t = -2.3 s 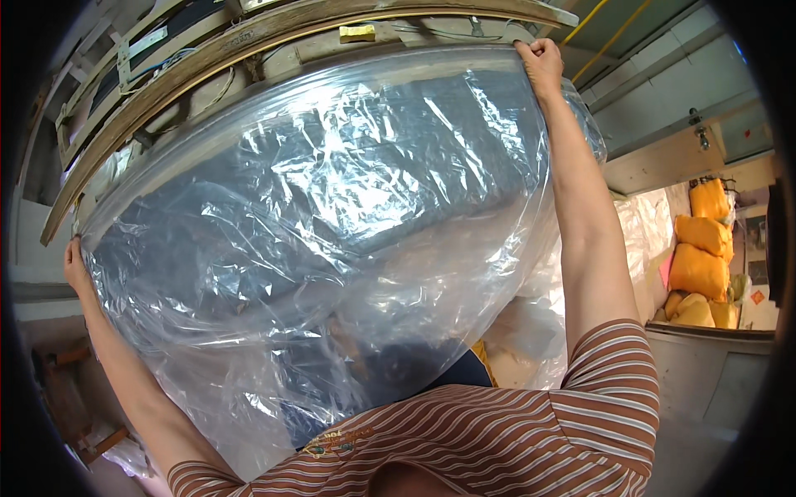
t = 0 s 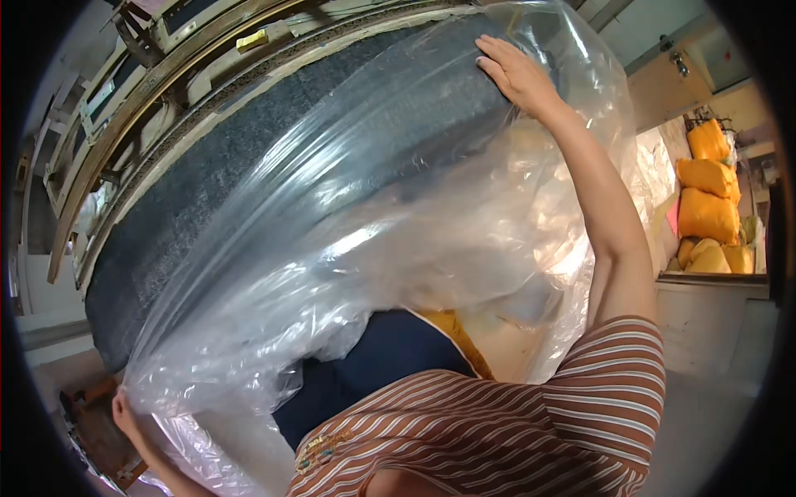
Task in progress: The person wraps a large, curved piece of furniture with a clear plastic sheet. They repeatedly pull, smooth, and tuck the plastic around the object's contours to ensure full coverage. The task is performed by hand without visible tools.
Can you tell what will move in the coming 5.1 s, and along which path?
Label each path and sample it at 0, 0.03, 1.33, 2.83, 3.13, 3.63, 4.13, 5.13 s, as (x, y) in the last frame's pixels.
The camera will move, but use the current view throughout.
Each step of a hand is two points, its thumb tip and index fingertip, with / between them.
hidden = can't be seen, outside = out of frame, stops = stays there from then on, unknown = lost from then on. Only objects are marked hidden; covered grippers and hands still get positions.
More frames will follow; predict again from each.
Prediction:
clear plastic sheet: (367, 230) (371, 229) (227, 333) (281, 266) (281, 272) (299, 279) (270, 236) (276, 218)
left hand: (122, 378)/(128, 383) (122, 386)/(129, 391) (98, 288)/(97, 285) (103, 316)/(102, 312) (93, 361)/(92, 354) (131, 427)/(128, 420) (91, 297)/(92, 293) (93, 268)/(98, 268)
right hand: (484, 53)/(486, 32) (481, 60)/(484, 41) (290, 359)/(302, 339) (434, 101)/(436, 83) (371, 115)/(376, 84) (384, 62)/(391, 56) (402, 6)/(407, 9) outside

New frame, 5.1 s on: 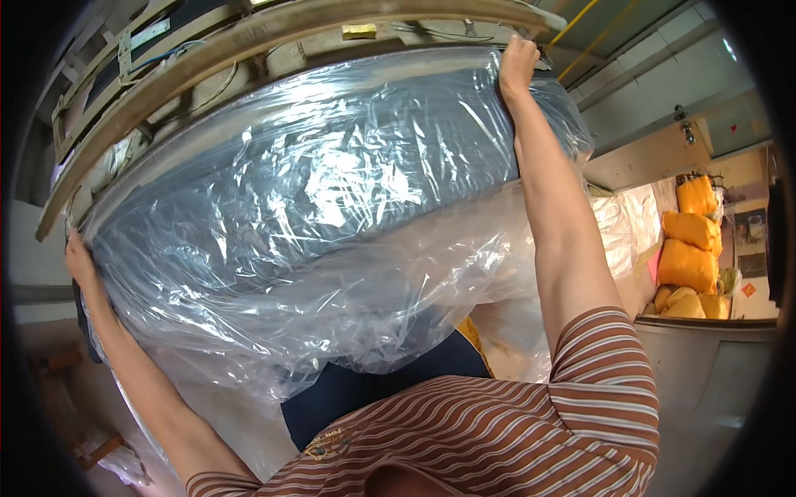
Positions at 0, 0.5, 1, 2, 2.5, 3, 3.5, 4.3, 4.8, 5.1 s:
clear plastic sheet: (336, 217) (337, 260) (431, 280) (411, 227) (312, 276) (293, 268) (286, 215) (436, 315) (392, 283) (358, 267)
right hand: (510, 35)/(514, 44) (450, 114)/(446, 117) (472, 161)/(464, 133) (550, 125)/(558, 110) (565, 79)/(564, 75) (370, 370)/(356, 346) unknown

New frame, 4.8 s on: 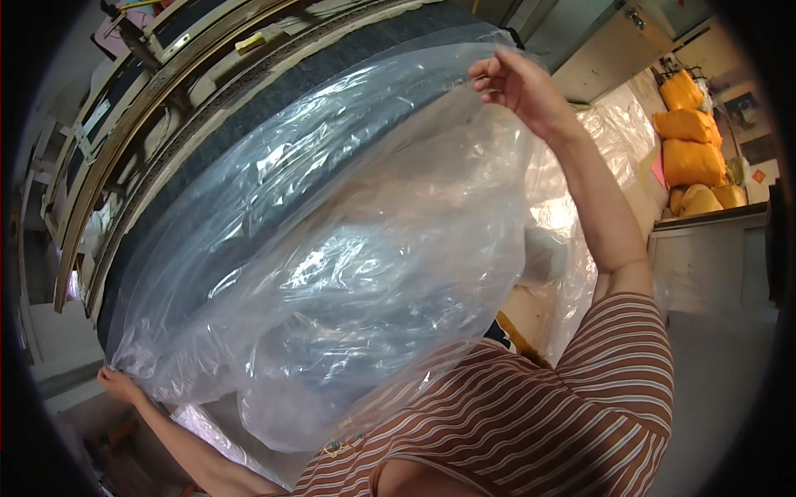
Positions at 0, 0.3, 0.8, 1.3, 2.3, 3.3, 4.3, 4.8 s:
clear plastic sheet: (348, 242) (350, 246) (335, 236) (336, 256) (263, 245) (308, 259) (396, 205) (379, 211)
left hand: (102, 368)/(99, 367) (104, 369)/(103, 370) (100, 399)/(100, 398) (134, 453)/(128, 446) (87, 292)/(89, 298) (91, 404)/(96, 419) (439, 182)/(441, 149) (432, 171)/(428, 160)
right hand: (498, 56)/(480, 59) (498, 80)/(515, 55) (420, 50)/(427, 53) (405, 39)/(405, 37) outside (517, 130)/(519, 138) (538, 145)/(506, 182) (489, 158)/(485, 145)

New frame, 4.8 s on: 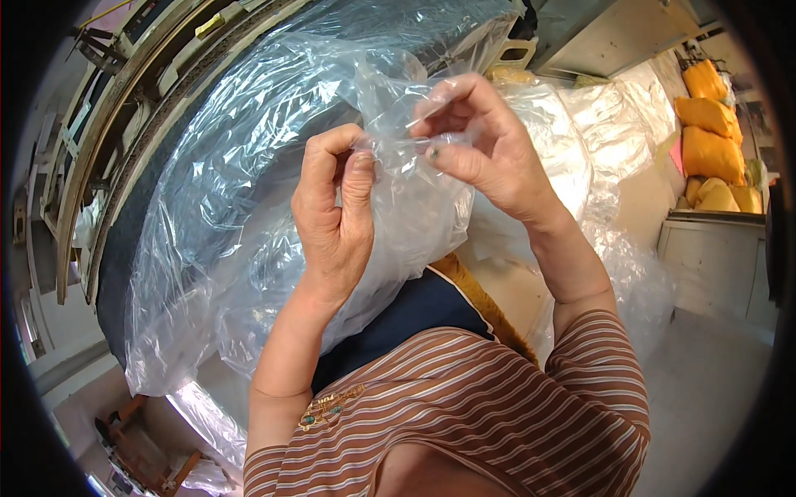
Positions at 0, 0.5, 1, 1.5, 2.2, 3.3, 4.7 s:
clear plastic sheet: (298, 211) (298, 213) (288, 220) (227, 235) (280, 179) (257, 186) (236, 222)
left hand: (368, 158)/(366, 144) (388, 171)/(385, 130) (381, 183)/(383, 136) (275, 180)/(282, 176) (173, 80)/(174, 91) (155, 125)/(171, 129) (169, 216)/(182, 212)
right hand: (439, 140)/(435, 122) (433, 121)/(429, 96) (426, 125)/(412, 116) (271, 28)/(271, 36) (250, 14)/(261, 12) (240, 22)/(260, 36) (191, 68)/(187, 69)

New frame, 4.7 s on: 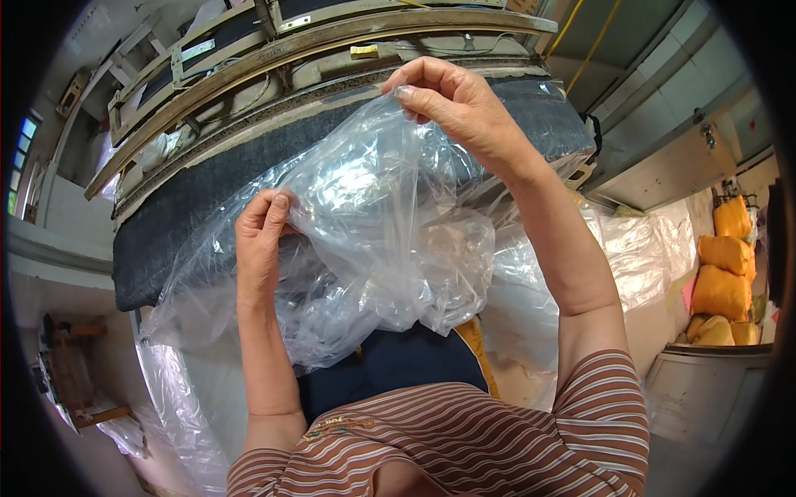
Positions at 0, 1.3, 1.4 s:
clear plastic sheet: (361, 236) (375, 205) (375, 204)
left hand: (283, 197)/(295, 201) (324, 91)/(311, 106) (324, 91)/(311, 105)
right hand: (401, 99)/(389, 95) (440, 54)/(454, 60) (444, 52)/(455, 60)

